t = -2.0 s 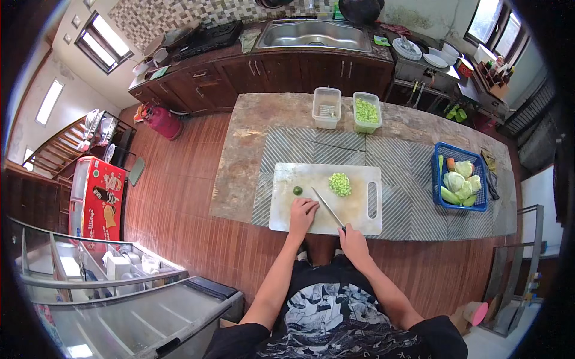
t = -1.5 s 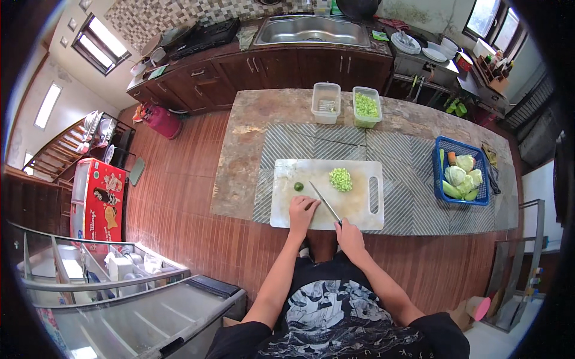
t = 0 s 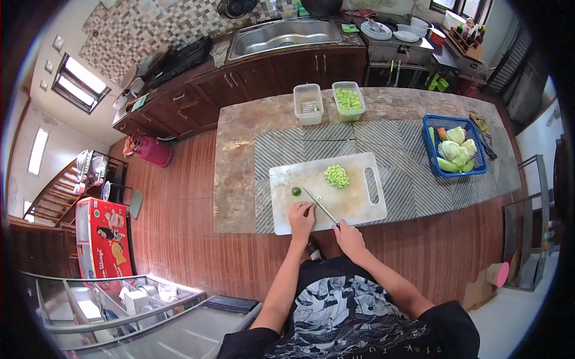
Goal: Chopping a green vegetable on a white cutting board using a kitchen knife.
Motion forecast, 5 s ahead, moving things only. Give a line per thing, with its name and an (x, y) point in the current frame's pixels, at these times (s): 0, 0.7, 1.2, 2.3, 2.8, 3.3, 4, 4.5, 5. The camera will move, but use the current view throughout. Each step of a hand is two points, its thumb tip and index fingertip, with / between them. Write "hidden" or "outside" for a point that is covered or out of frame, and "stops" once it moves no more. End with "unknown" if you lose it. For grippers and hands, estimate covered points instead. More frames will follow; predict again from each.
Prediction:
kitchen knife: (328, 214) (330, 212) (343, 212) (333, 213) (342, 218) (345, 212) (352, 211) (341, 212) (339, 213)
left hand: (313, 206)/(312, 204) (314, 205)/(313, 204) (317, 201)/(314, 198) (317, 201)/(315, 199) (317, 201)/(312, 195) (331, 214)/(334, 200) (317, 205)/(315, 197) (315, 200)/(314, 197) (315, 200)/(314, 197)
right hand: (333, 227)/(342, 230) (335, 225)/(344, 228) (349, 227)/(357, 229) (339, 227)/(348, 229) (349, 230)/(357, 230) (352, 225)/(360, 223) (362, 225)/(369, 228) (352, 224)/(359, 227) (346, 225)/(354, 226)

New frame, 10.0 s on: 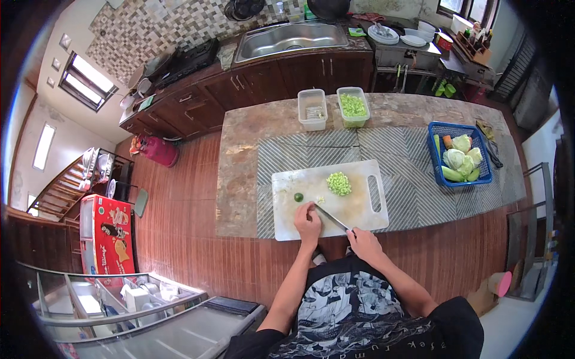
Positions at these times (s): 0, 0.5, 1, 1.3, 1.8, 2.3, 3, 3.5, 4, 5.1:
kitchen knife: (338, 223) (334, 223) (339, 205) (339, 203) (347, 211) (350, 207) (362, 212) (342, 203) (344, 213) (336, 221)
round dark green vegetable end: (298, 197) (298, 197) (298, 197) (298, 197) (298, 197) (298, 197) (298, 197) (300, 196) (313, 197) (312, 201)
left hand: (310, 210)/(312, 204) (300, 211)/(298, 203) (302, 210)/(301, 203) (301, 209)/(301, 203) (345, 215)/(336, 192) (348, 216)/(346, 197) (329, 203)/(323, 188) (306, 202)/(301, 192) (317, 203)/(312, 196) (313, 205)/(310, 201)
right hand: (348, 231)/(355, 237) (347, 233)/(354, 236) (344, 219)/(351, 221) (340, 218)/(348, 221) (353, 216)/(351, 228) (357, 224)/(361, 221) (373, 230)/(377, 230) (352, 214)/(355, 220) (351, 227)/(357, 233) (343, 235)/(352, 236)

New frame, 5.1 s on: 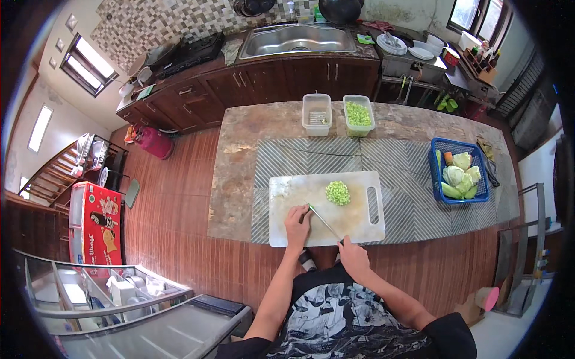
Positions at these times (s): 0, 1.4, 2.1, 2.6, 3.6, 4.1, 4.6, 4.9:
kitchen knife: (332, 230) (333, 232) (333, 231) (346, 232) (349, 229) (344, 232) (341, 233) (337, 227)
round dark green vegetable end: (309, 208) (310, 207) (298, 218) hidden hidden hidden hidden hidden
pale green vegetable slice: hidden hidden (309, 206) (325, 211) (323, 212) stops
left hand: (310, 213)/(307, 208) (309, 212)/(306, 207) (301, 214)/(301, 208) (314, 218)/(319, 204) (323, 219)/(321, 212) stops
right hand: (338, 245)/(346, 246) (336, 244)/(344, 245) (340, 242)/(347, 243) (359, 245)/(364, 246) (361, 250)/(367, 249) (350, 248)/(357, 248) (347, 249)/(354, 249) (338, 239)/(346, 240)

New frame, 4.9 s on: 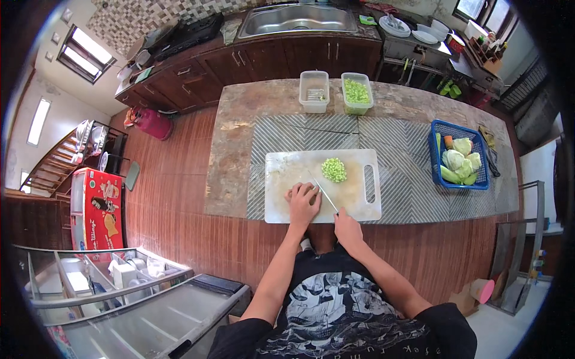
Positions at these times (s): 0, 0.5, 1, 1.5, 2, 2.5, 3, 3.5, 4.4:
right hand: (335, 218)/(342, 218) (343, 227)/(351, 227) (340, 226)/(347, 227) (343, 228)/(350, 228) (340, 226)/(348, 227) (340, 226)/(347, 226) (341, 227)/(348, 228) (336, 220)/(343, 221) (337, 222)/(344, 223)

